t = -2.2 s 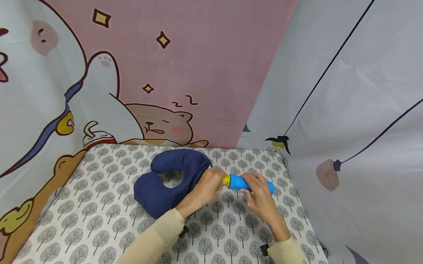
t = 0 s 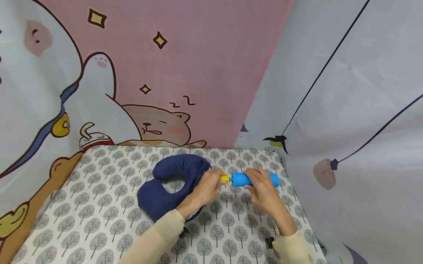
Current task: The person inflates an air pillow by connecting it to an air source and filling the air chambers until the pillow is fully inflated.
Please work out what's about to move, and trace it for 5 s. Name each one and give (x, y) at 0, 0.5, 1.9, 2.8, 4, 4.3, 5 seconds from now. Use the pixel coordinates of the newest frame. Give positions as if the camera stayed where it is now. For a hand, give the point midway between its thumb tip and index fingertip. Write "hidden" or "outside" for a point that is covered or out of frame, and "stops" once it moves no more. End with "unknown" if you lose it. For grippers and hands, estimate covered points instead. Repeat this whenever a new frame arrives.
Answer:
blue hand pump with yellow nozzle: (245, 179) (267, 182) (250, 182) (243, 185) (244, 187) stops
left hand: (230, 181) (230, 182) (233, 182) (233, 184) (232, 186) (232, 186) (221, 186)
right hand: (250, 180) (274, 181) (253, 182) (244, 185) (233, 186) stops

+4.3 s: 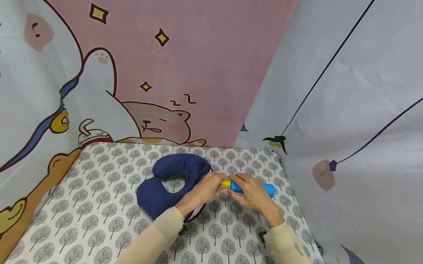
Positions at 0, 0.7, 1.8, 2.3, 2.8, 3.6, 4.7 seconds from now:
blue hand pump with yellow nozzle: (243, 187) (244, 187) (243, 187) (242, 187) (242, 187) (242, 184) (262, 182)
left hand: (231, 186) (221, 185) (209, 180) (204, 180) (206, 182) (205, 186) (203, 180)
right hand: (233, 185) (234, 185) (233, 186) (233, 186) (234, 186) (234, 185) (256, 176)

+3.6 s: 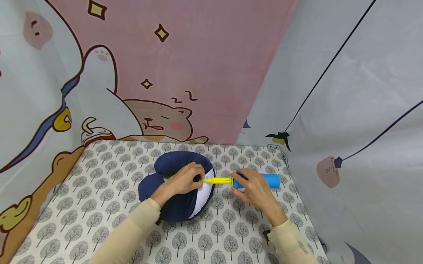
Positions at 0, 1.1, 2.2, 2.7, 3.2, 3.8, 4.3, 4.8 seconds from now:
blue hand pump with yellow nozzle: (245, 181) (265, 179) stops
right hand: (236, 182) (259, 173) (263, 170) (261, 169) (233, 173) (212, 172) (210, 174) (210, 176)

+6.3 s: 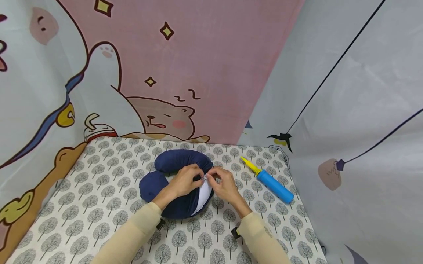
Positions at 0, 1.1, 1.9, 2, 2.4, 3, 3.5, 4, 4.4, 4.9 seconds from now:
left hand: (208, 180) (208, 181) (205, 180) (203, 181) (206, 179) (208, 182) (197, 191) (193, 198) stops
right hand: (212, 177) (209, 179) (211, 181) (211, 182) (213, 182) (214, 183) (212, 183) (207, 184) (214, 187) (217, 196)

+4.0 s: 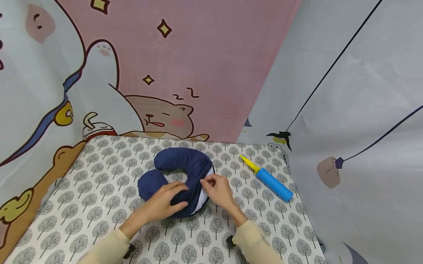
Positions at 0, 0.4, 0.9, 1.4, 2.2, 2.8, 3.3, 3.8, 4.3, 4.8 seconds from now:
navy U-shaped inflatable neck pillow: (182, 183) (182, 184) (182, 184) (182, 183) (178, 171) stops
left hand: (192, 196) (191, 196) (191, 197) (191, 202) (164, 179) (164, 180) (163, 181) (183, 168) (212, 158) (216, 162)
right hand: (206, 183) (213, 185) (216, 194) (218, 190) (223, 179) (215, 168) (214, 168) (215, 168) stops

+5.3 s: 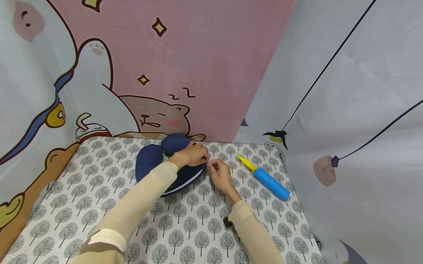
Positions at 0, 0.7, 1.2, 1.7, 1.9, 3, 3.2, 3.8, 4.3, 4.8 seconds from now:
left hand: (211, 163) (205, 152) (210, 160) (209, 167) (209, 166) (208, 167) (208, 168) (209, 158) (208, 153) (205, 149)
right hand: (213, 165) (207, 171) (211, 169) (212, 168) (212, 169) (211, 170) (212, 170) (210, 176) (205, 185) (217, 181)

